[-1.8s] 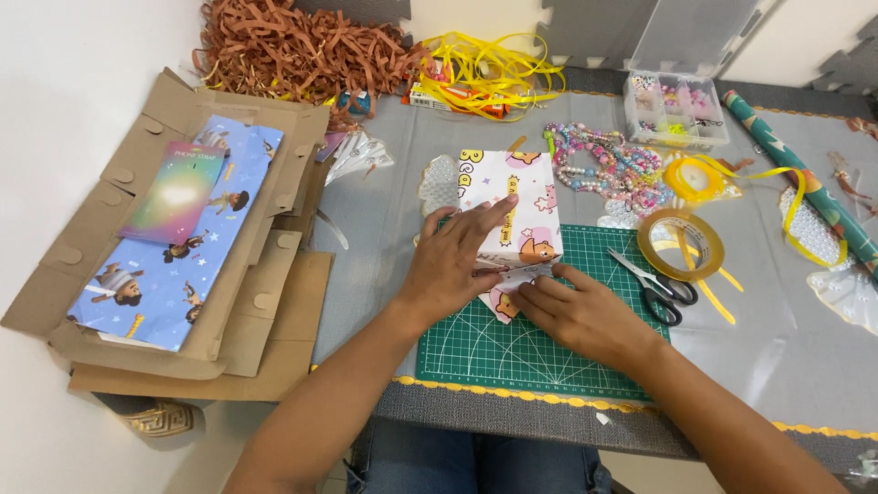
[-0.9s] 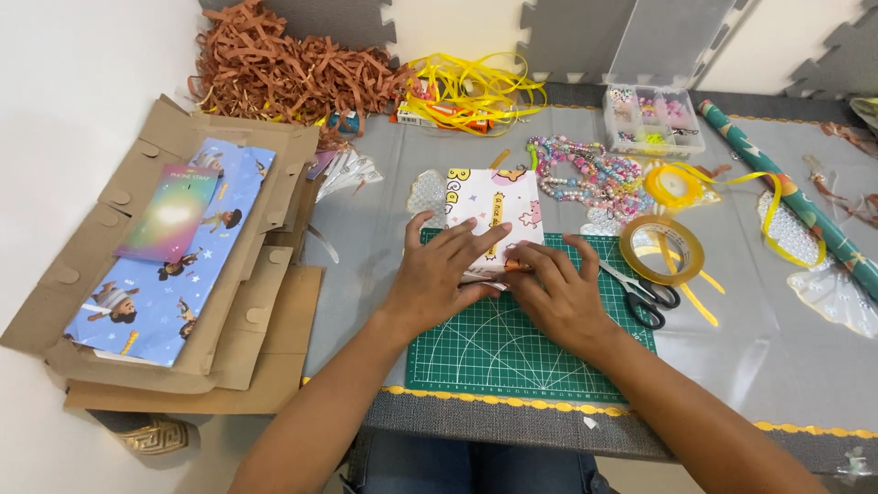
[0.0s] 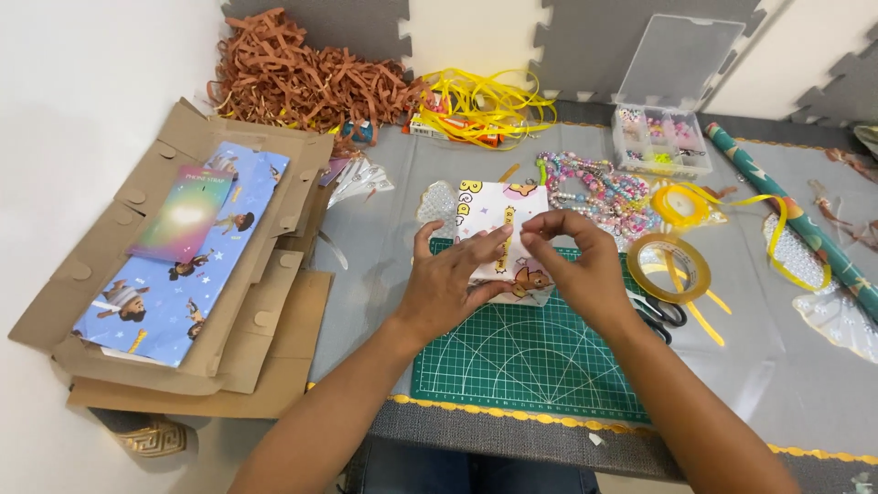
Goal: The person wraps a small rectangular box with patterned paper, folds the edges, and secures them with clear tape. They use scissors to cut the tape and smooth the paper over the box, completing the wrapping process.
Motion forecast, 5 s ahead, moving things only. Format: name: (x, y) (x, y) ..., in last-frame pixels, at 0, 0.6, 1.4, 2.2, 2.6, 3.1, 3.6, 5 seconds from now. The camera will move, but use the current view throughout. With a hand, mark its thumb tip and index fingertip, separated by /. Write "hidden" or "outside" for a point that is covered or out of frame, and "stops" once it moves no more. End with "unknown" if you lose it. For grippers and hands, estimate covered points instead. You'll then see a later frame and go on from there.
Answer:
left hand: (511, 286)/(511, 231) (514, 285)/(516, 237) (513, 283)/(488, 215) (509, 279)/(483, 210) (511, 291)/(492, 215) (506, 284)/(493, 223) (505, 281)/(488, 218) (503, 280)/(481, 210)
right hand: (525, 241)/(527, 231) (529, 228)/(537, 216) (541, 280)/(536, 276) (520, 285)/(520, 280) (522, 278)/(538, 260) (518, 274)/(528, 262) (524, 286)/(523, 287) (521, 283)/(525, 280)

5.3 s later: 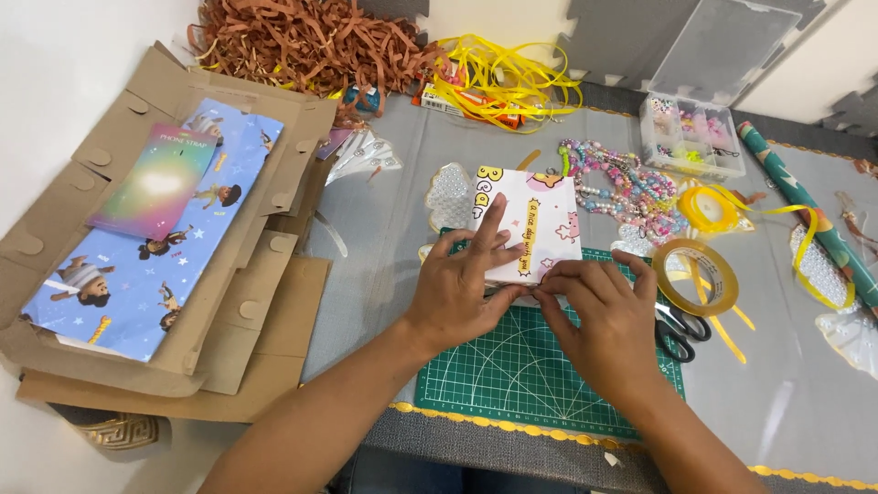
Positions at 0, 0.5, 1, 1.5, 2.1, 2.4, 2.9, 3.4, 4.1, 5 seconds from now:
small box wrapped in white bear-patterned paper: (527, 232) (526, 230) (525, 230) (527, 233) (527, 229) (526, 232) (525, 240) (541, 221) (526, 235) (536, 267)
left hand: (525, 289)/(508, 210) (529, 286)/(499, 209) (530, 288)/(500, 207) (528, 285)/(499, 201) (524, 285)/(499, 202) (524, 285)/(499, 202) (495, 225)/(446, 195) (503, 257)/(451, 172) (487, 256)/(463, 184) (460, 206)/(470, 194)
right hand: (544, 289)/(545, 290) (536, 281)/(543, 289) (537, 284)/(547, 276) (566, 295)/(568, 290) (540, 276)/(540, 278) (542, 284)/(542, 281) (583, 243)/(567, 236) (568, 288)/(604, 197) (557, 284)/(535, 288) (626, 243)/(601, 220)

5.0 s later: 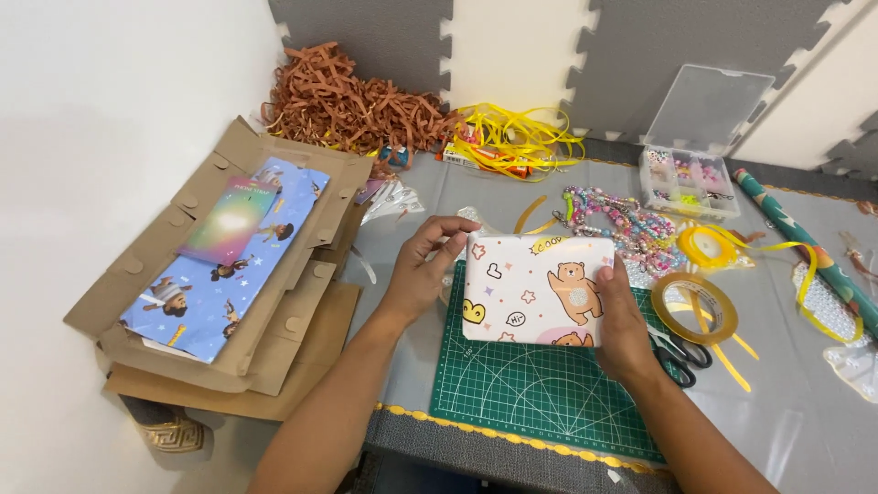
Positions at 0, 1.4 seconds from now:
left hand: (470, 237)/(479, 228) (485, 226)/(489, 234)

